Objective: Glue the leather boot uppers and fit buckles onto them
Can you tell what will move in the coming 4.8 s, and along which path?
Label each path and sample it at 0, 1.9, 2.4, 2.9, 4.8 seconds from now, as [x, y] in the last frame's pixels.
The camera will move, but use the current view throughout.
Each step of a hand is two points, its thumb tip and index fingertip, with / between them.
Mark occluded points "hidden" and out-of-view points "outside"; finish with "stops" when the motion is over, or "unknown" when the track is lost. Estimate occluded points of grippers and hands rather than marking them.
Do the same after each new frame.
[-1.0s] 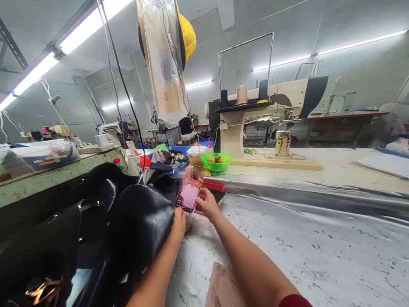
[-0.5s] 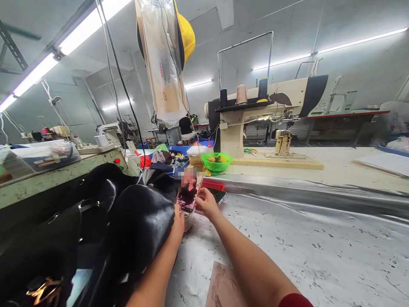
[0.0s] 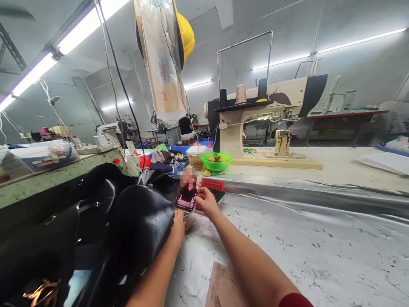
right hand: [195, 198]/[196, 193] [192, 196]/[189, 191] [189, 196]/[185, 192] [190, 197]/[188, 196] unknown

